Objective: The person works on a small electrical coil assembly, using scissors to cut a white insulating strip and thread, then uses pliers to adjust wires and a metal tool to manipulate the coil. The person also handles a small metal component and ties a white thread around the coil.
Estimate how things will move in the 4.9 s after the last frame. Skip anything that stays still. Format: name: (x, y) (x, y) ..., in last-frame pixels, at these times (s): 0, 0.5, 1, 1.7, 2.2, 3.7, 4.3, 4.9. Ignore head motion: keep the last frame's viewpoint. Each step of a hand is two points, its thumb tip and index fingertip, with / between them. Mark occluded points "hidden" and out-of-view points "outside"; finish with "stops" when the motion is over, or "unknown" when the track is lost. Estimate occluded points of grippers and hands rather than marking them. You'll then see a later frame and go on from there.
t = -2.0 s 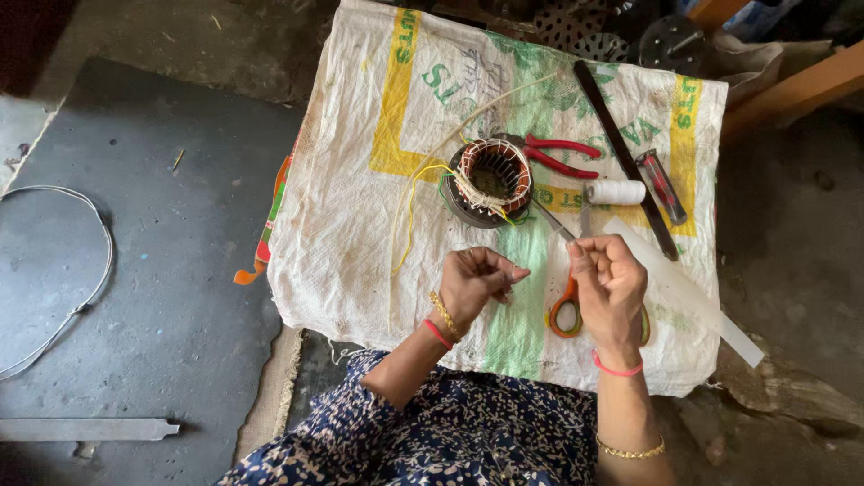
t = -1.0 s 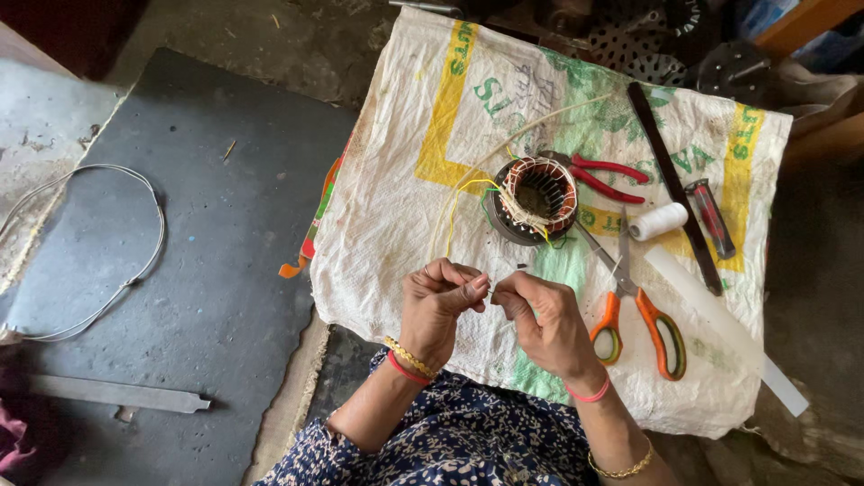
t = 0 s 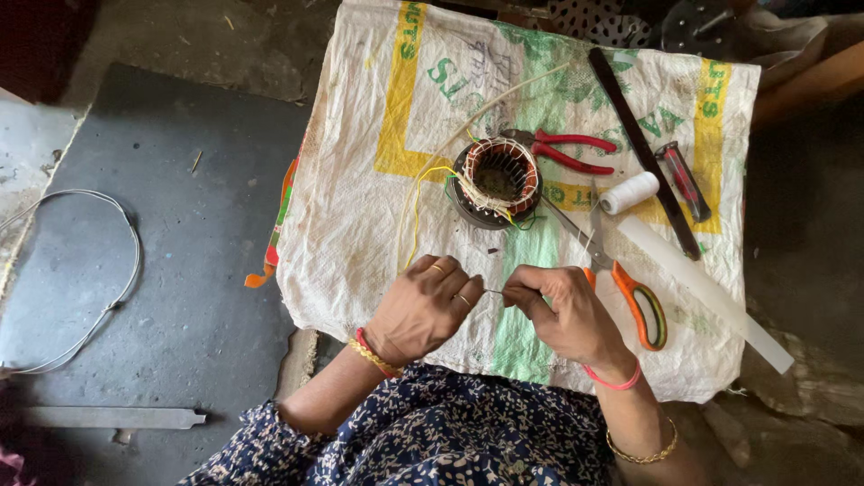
white thread spool: (629, 193) (629, 193) (629, 193) (629, 193) (629, 193) (629, 193) (629, 193) (724, 271)
length of white thread: hidden hidden hidden (357, 168) (217, 247) (404, 227) (528, 259) (539, 242)
thin metal lacing needle: (493, 292) (526, 202) (516, 140) (48, 85) hidden hidden hidden hidden
left hand: (466, 304)/(474, 278) (457, 203)/(451, 179) (493, 110)/(498, 120) (101, 108)/(124, 135) unknown
right hand: (511, 291)/(510, 296) (547, 204)/(539, 221) (529, 156)/(523, 175) (610, 197)/(607, 199) (620, 197)/(615, 204) (625, 242)/(626, 239) (519, 262)/(518, 252) (681, 256)/(713, 238)

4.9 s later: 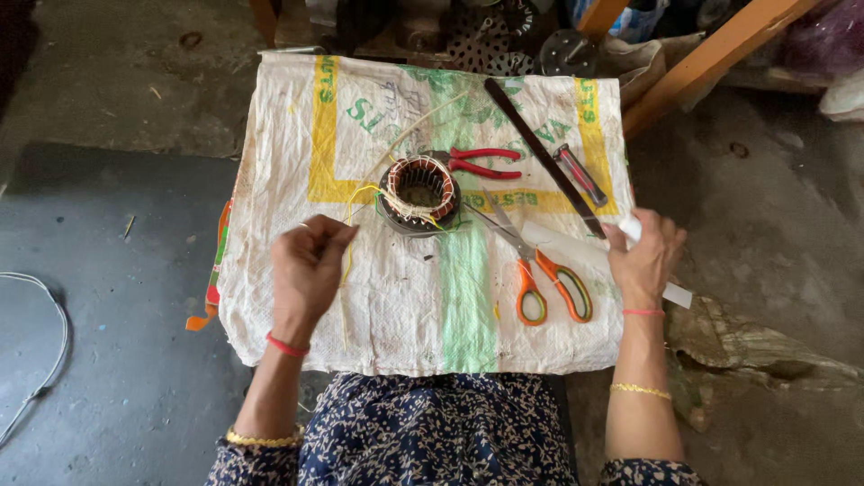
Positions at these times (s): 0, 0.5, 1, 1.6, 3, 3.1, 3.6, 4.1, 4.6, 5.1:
orange-handled scissors: (528, 252) (528, 252) (528, 252) (531, 257) (568, 302) (558, 287) (550, 255) (552, 237) (542, 213) (539, 207)
white thread spool: (630, 229) (545, 212) (543, 189) stops
length of white thread: (479, 229) (497, 233) (515, 236) hidden hidden hidden hidden hidden hidden hidden
left hand: (348, 228)/(346, 235) (239, 305)/(230, 270) (509, 244)/(508, 221) (496, 227)/(488, 224) (506, 235)/(502, 241) (505, 236)/(500, 241) (513, 233)/(513, 223) (524, 208)/(519, 203) (524, 209)/(526, 206) (522, 211)/(527, 205)
right hand: (604, 230)/(625, 210) (530, 223)/(530, 211) (558, 246)/(564, 237) (544, 305)/(557, 262) (593, 330)/(586, 324) (582, 316)/(577, 323) (574, 279)/(551, 280) (583, 263)/(553, 261) (570, 226)/(537, 229) (562, 217)/(538, 222)

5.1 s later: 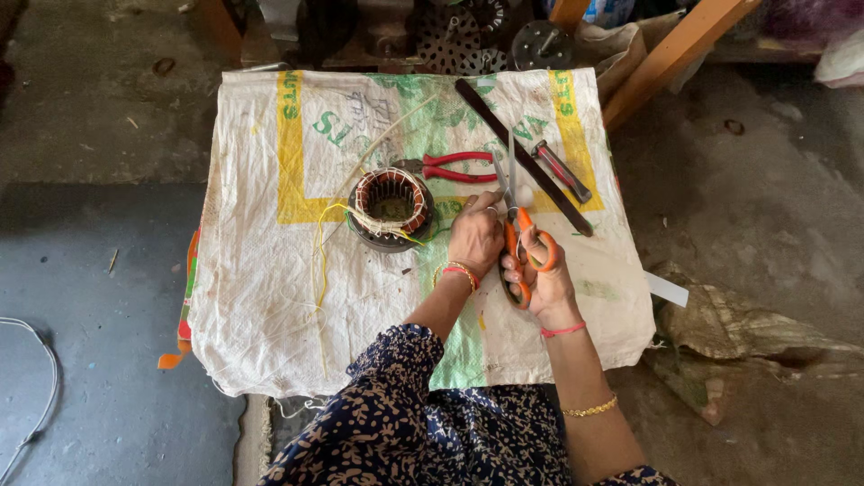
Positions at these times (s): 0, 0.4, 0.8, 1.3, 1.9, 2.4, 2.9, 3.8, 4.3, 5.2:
orange-handled scissors: (513, 216) (512, 210) (509, 204) (524, 203) (542, 204) (537, 201) (541, 214) (536, 215) (540, 217) (552, 173)
length of white thread: hidden hidden hidden hidden (519, 193) (530, 197) (535, 211) (537, 209) (538, 208) (538, 174)
left hand: (496, 221)/(500, 214) (493, 219)/(501, 207) (496, 216)/(493, 215) (484, 164)/(490, 174) (515, 196)/(519, 176) (521, 197)/(524, 189) (517, 203)/(524, 191) (523, 209)/(519, 198) (518, 214)/(516, 203) (521, 213)/(518, 206)
right hand: (534, 226)/(512, 232) (526, 220)/(514, 230) (536, 212)/(506, 226) (554, 220)/(519, 228) (564, 228)/(529, 224) (554, 230)/(524, 223) (546, 241)/(530, 254) (550, 238)/(533, 247) (548, 238)/(539, 248) (554, 181)/(557, 193)

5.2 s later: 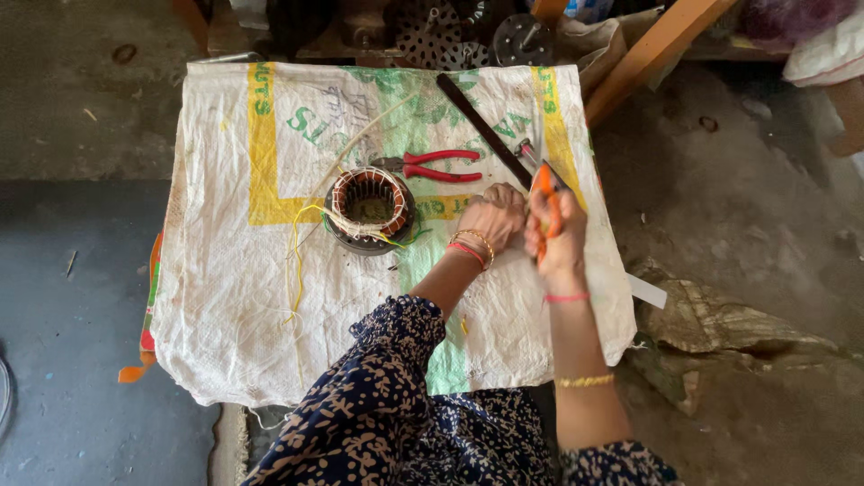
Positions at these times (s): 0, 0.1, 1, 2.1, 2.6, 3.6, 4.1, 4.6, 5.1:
orange-handled scissors: (540, 175) (573, 113) (544, 211) stops
length of white thread: (523, 175) (523, 172) (477, 237) (643, 276) (446, 281) (349, 249) (416, 269) (428, 266) (439, 285)
left hand: (506, 213)/(504, 207) (511, 209)/(507, 200) (460, 229)/(496, 217) (237, 249)/(251, 263) (414, 254)/(403, 262) (226, 140)/(301, 223) (409, 213)/(386, 250) (403, 269)/(374, 250) (461, 298)/(460, 278)
right hand: (540, 182)/(543, 195) (570, 137)/(566, 151) (502, 244)/(507, 223) (676, 231)/(676, 229) (531, 245)/(520, 255) (516, 234)/(503, 218) (441, 262)/(441, 263) (457, 270)/(458, 257) (464, 281)/(464, 259)

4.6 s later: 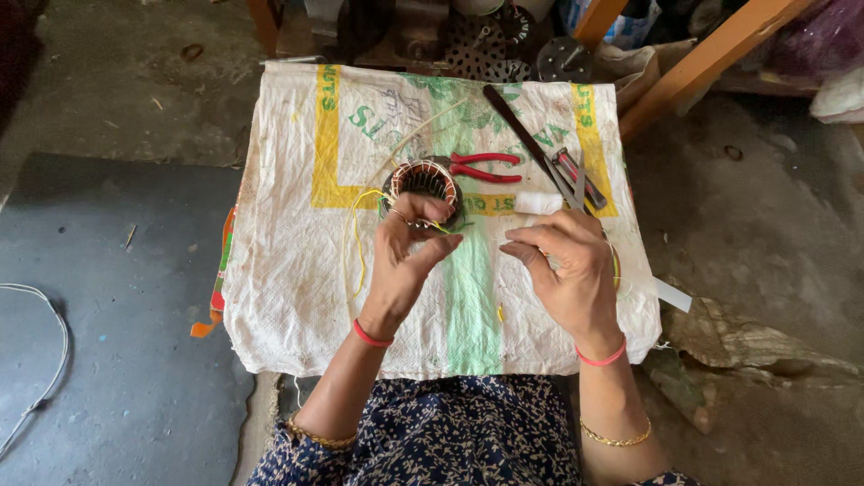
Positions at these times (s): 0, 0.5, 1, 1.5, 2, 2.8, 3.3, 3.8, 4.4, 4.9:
length of white thread: (483, 240) (492, 259) (505, 262) (491, 267) (597, 234) (604, 250) (634, 261) (637, 230) (609, 215) (595, 216)
thin metal lacing needle: hidden hidden hidden hidden hidden hidden hidden hidden (516, 234) (460, 225)
left hand: (459, 243)/(434, 223) (509, 275)/(508, 257) (496, 256)/(496, 269) (505, 262)/(501, 271) (500, 255)/(499, 255) (501, 264)/(500, 260) (517, 275)/(508, 276) (519, 245)/(516, 244) (494, 237)/(490, 239) (463, 222)/(459, 238)
right hand: (510, 246)/(512, 233) (518, 255)/(522, 232) (511, 264)/(517, 256) (512, 262)/(516, 257) (513, 254)/(517, 250) (509, 266)/(513, 273) (533, 275)/(537, 275) (543, 242)/(551, 242) (541, 225)/(543, 236) (475, 221)/(479, 208)

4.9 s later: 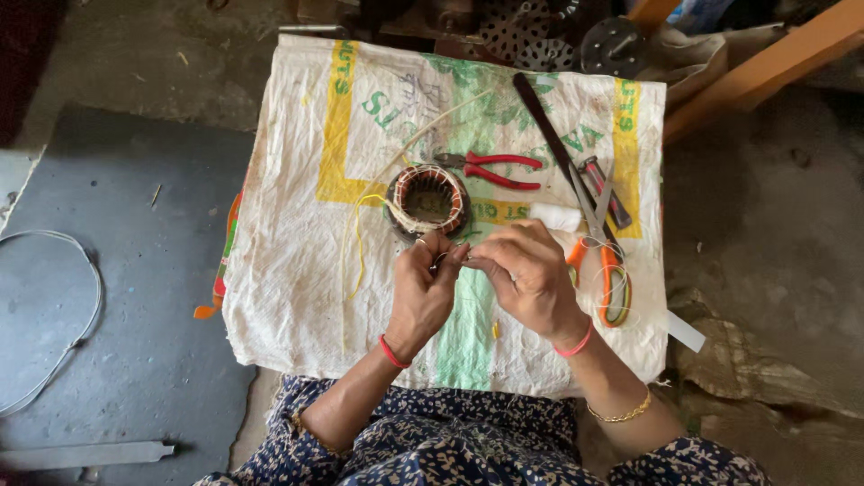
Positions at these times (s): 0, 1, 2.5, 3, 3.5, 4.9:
length of white thread: (607, 267) (507, 243) (522, 202) (510, 244) (689, 283) hidden
thin metal lacing needle: (456, 257) (427, 263) hidden (129, 208) hidden hidden
left hand: (463, 249)/(457, 265) (429, 261)/(430, 271) (356, 216)/(348, 233) (180, 223)/(177, 240) (295, 235)/(292, 216) (384, 218)/(371, 205)
right hand: (471, 259)/(475, 249) (560, 234)/(556, 233) (698, 182)/(708, 185) unknown

